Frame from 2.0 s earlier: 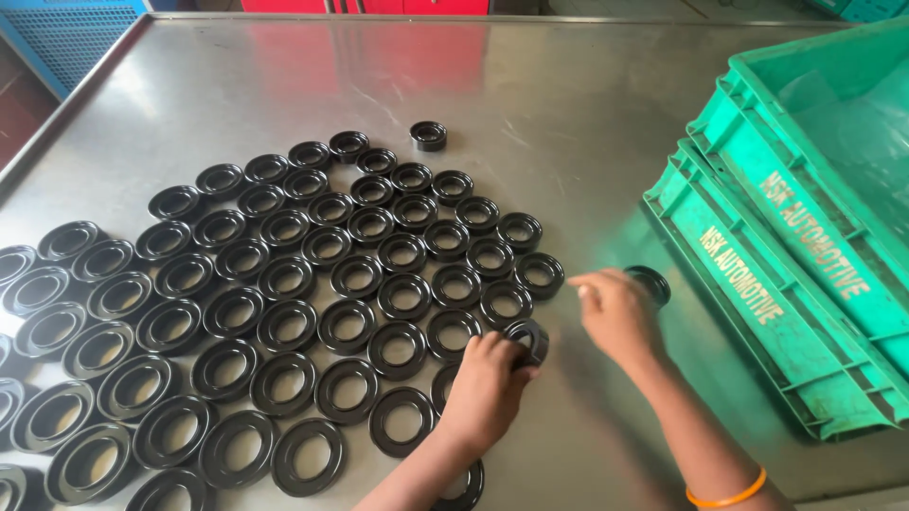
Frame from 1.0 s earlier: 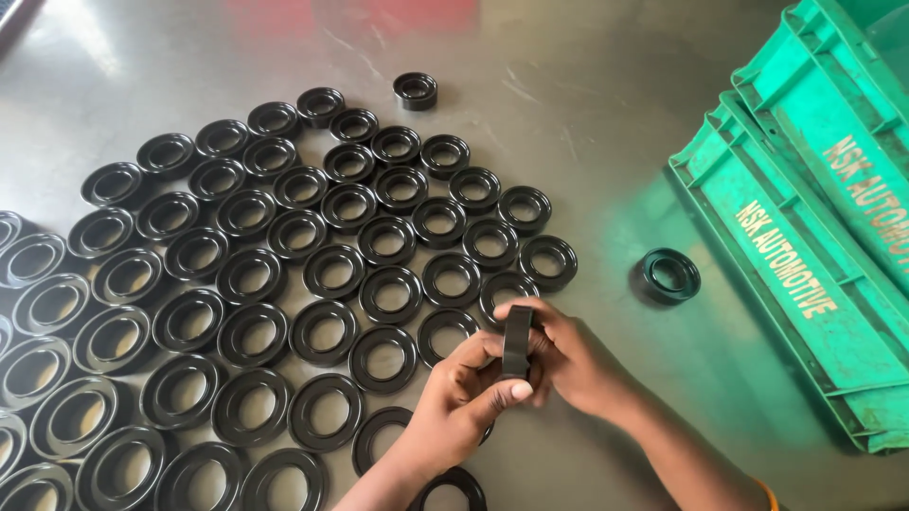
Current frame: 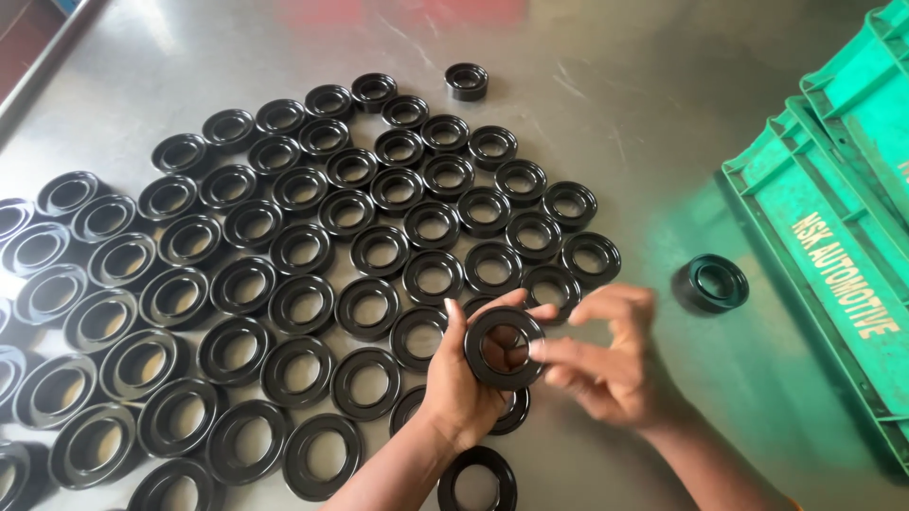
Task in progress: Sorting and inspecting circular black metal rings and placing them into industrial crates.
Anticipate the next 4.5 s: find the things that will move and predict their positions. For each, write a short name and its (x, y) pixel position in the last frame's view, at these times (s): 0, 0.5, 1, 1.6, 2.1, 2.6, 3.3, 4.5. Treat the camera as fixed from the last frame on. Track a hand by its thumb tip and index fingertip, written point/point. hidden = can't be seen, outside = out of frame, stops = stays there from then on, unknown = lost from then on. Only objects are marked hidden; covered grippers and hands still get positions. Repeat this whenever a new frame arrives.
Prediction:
black metal ring: (504, 348) (607, 400) (723, 356) stops
black metal ring: (591, 258) (591, 258) (586, 242) (576, 317) (568, 308) (573, 310) (517, 310) (615, 272)
left hand: (446, 299)/(520, 293) (623, 417)/(583, 274) (589, 276)/(586, 246) (571, 340)/(572, 333) (583, 356)/(588, 331) (582, 355)/(582, 330) (458, 271)/(527, 264) (537, 319)/(541, 293)
right hand: (537, 386)/(529, 365) (648, 274)/(618, 295) (662, 240)/(670, 247) (565, 301)/(557, 275) (569, 315)/(550, 280) (573, 308)/(559, 268) (524, 349)/(509, 318) (591, 293)/(593, 267)

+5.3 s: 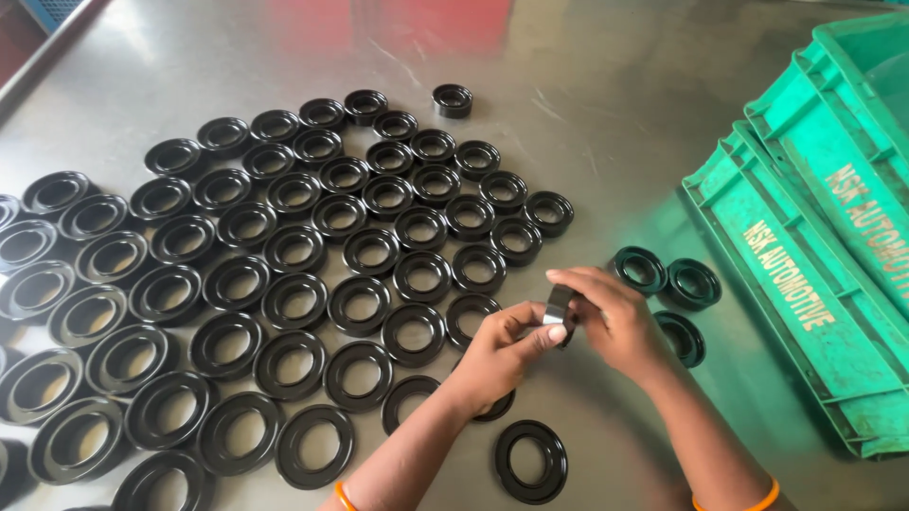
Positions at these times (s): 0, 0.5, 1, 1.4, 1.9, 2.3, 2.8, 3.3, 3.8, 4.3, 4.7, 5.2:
black metal ring: (558, 314) (586, 294) (578, 302) (579, 301) (552, 302) (594, 335) (618, 337) (638, 294) (662, 275) stops
black metal ring: (530, 460) (530, 460) (530, 460) (530, 460) (530, 460) (530, 460) (530, 460) (546, 424) (570, 315) (573, 318) (584, 314) (559, 308)
left hand: (561, 334)/(565, 328) (566, 335)/(570, 326) (561, 340)/(565, 328) (534, 315)/(554, 317) (461, 284)/(530, 278) (556, 325)/(530, 282) (582, 387)/(575, 321) (561, 467)/(545, 463) (575, 347)/(575, 340) (577, 350)/(577, 341) (571, 345)/(573, 329) (558, 342)/(558, 331)
right hand: (575, 294)/(557, 264) (580, 315)/(563, 273) (576, 314)/(547, 270) (572, 310)/(559, 275) (545, 355)/(538, 331) (623, 329)/(557, 311) (579, 343)/(572, 296) (622, 299)/(618, 269) (565, 320)/(544, 308) (569, 330)/(558, 282) (583, 312)/(566, 276) (550, 314)/(534, 298)

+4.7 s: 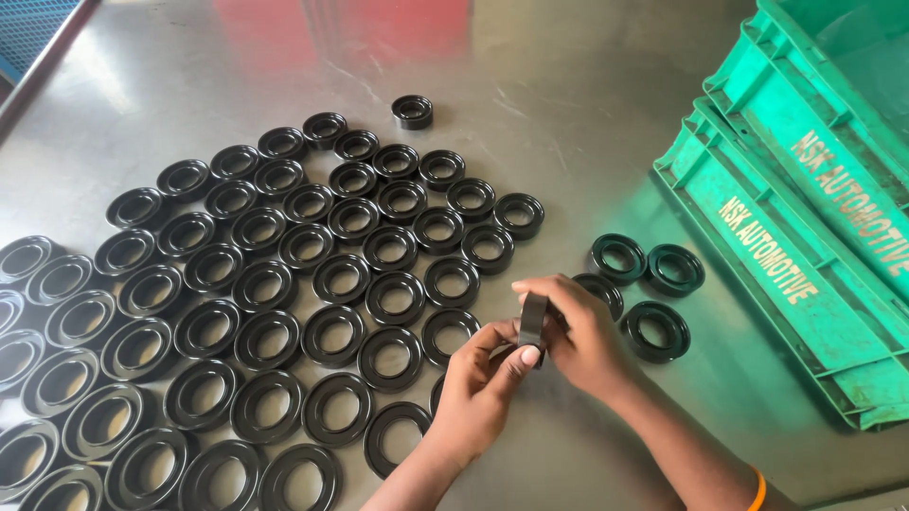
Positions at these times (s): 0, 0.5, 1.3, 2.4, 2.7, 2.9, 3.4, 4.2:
black metal ring: (533, 328) (511, 322) (461, 346) (554, 325) (571, 321) stops
black metal ring: (446, 396) (446, 396) (446, 396) (417, 380) (435, 376) (470, 340) (482, 347) (487, 347)
left hand: (534, 353)/(536, 335) (523, 350)/(522, 338) (421, 299)/(490, 291) (480, 414)/(447, 380) (462, 386)/(451, 375) (478, 336)/(471, 328) (506, 382)/(507, 364) (498, 360)/(505, 351)
right hand: (545, 317)/(520, 285) (515, 321)/(497, 306) (485, 354)/(475, 306) (554, 315)/(549, 247) (561, 286)/(542, 259) (501, 300)/(480, 285) (495, 335)/(472, 306) (501, 334)/(480, 302)

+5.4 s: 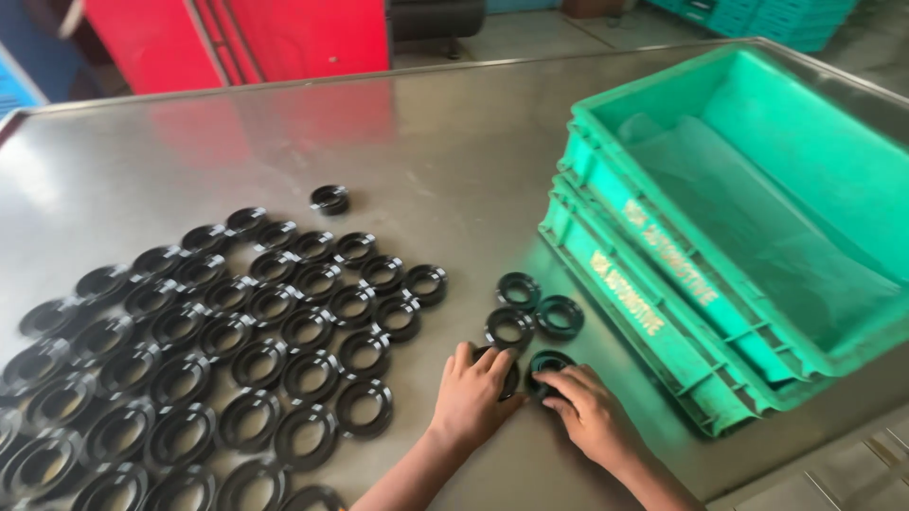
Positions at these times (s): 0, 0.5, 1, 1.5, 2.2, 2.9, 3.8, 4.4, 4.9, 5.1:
black metal ring: (558, 317) (552, 303) (520, 290) (608, 308) (828, 369) (840, 319) hidden hidden hidden hidden
black metal ring: (550, 372) (552, 300) (523, 283) (619, 308) (828, 359) (843, 311) hidden hidden hidden hidden
black metal ring: (517, 291) (517, 291) (513, 298) (593, 312) (822, 381) (836, 327) hidden hidden hidden hidden
black metal ring: (508, 328) (508, 328) (506, 336) (513, 329) (774, 301) (788, 276) hidden hidden hidden hidden
black metal ring: (496, 382) (492, 375) (507, 335) (501, 323) (775, 291) (791, 268) hidden hidden hidden hidden
black metal ring: (494, 369) (491, 367) (508, 331) (489, 315) (782, 280) (794, 260) hidden hidden hidden hidden
black metal ring: (362, 353) (362, 353) (362, 353) (362, 353) hidden hidden (437, 367) (439, 388) (436, 386) (429, 392)
left hand: (524, 408)/(511, 361) (511, 398)/(519, 372) (521, 367)/(540, 322) (511, 318)/(492, 286) (811, 315)/(840, 245) (730, 313)/(754, 243) (412, 418)/(377, 370) (457, 419)/(457, 407) stops
right hand: (546, 406)/(538, 377) (540, 338)/(530, 306) (528, 327)/(494, 280) (587, 339)/(587, 282) (795, 362)/(795, 355) (796, 357)/(792, 343) (456, 372)/(448, 361) (468, 371)/(435, 350) (449, 395)/(425, 358) (444, 375)/(417, 358)

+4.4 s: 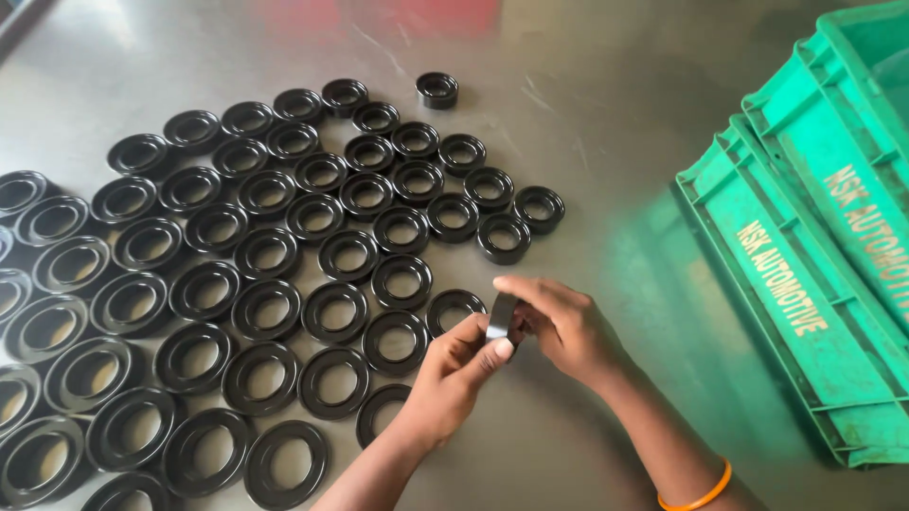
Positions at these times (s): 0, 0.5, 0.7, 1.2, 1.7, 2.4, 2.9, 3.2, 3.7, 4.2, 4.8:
black metal ring: (501, 318) (500, 316) (491, 319) (489, 315) (429, 334) (470, 373) (605, 289) (623, 274) stops
black metal ring: (456, 317) (456, 317) (456, 317) (456, 317) (456, 317) (456, 317) (472, 325) (506, 316) (499, 339) (503, 324) (499, 321)
left hand: (513, 355)/(514, 343) (512, 351)/(514, 339) (508, 349)/(509, 343) (503, 347)/(504, 343) (391, 302)/(458, 298) (482, 337)/(461, 293) (484, 360)/(480, 340) (514, 356)/(502, 341) (511, 360)/(514, 346) (514, 364)/(514, 351) (473, 317)/(499, 324)
right hand: (535, 310)/(504, 279) (508, 328)/(492, 285) (508, 307)/(483, 281) (504, 311)/(486, 286) (456, 389)/(437, 352) (512, 355)/(491, 345) (605, 302)/(611, 301) (518, 312)/(497, 310) (517, 319)/(485, 296) (508, 321)/(490, 296) (510, 317)/(498, 303)

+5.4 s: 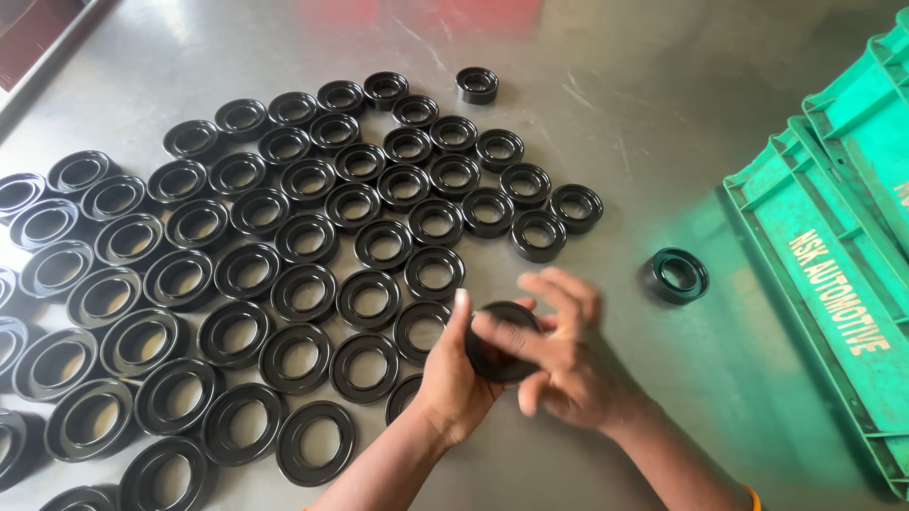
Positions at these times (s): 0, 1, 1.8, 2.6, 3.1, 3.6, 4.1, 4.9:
black metal ring: (503, 341) (576, 382) (576, 382) (576, 382) (576, 382) (576, 382) (584, 387) (680, 407)
black metal ring: (538, 234) (522, 325) (537, 315) (541, 317) (492, 312) (491, 333) (540, 354) (602, 369)
black metal ring: (575, 207) (575, 207) (575, 207) (575, 207) (575, 207) (575, 207) (575, 207) (558, 268)
left hand: (452, 294)/(526, 304) (490, 303)/(502, 296) (542, 355)/(540, 346) (549, 356)/(539, 345) (443, 293)/(489, 292) (453, 286)/(506, 300) (549, 411)/(544, 306) (533, 365)/(523, 314)
right hand: (521, 402)/(485, 329) (543, 334)/(530, 303) (544, 314)/(532, 277) (534, 317)/(528, 282) (507, 331)/(503, 292) (517, 411)/(470, 347) (517, 361)/(496, 304) (557, 282)/(574, 266)

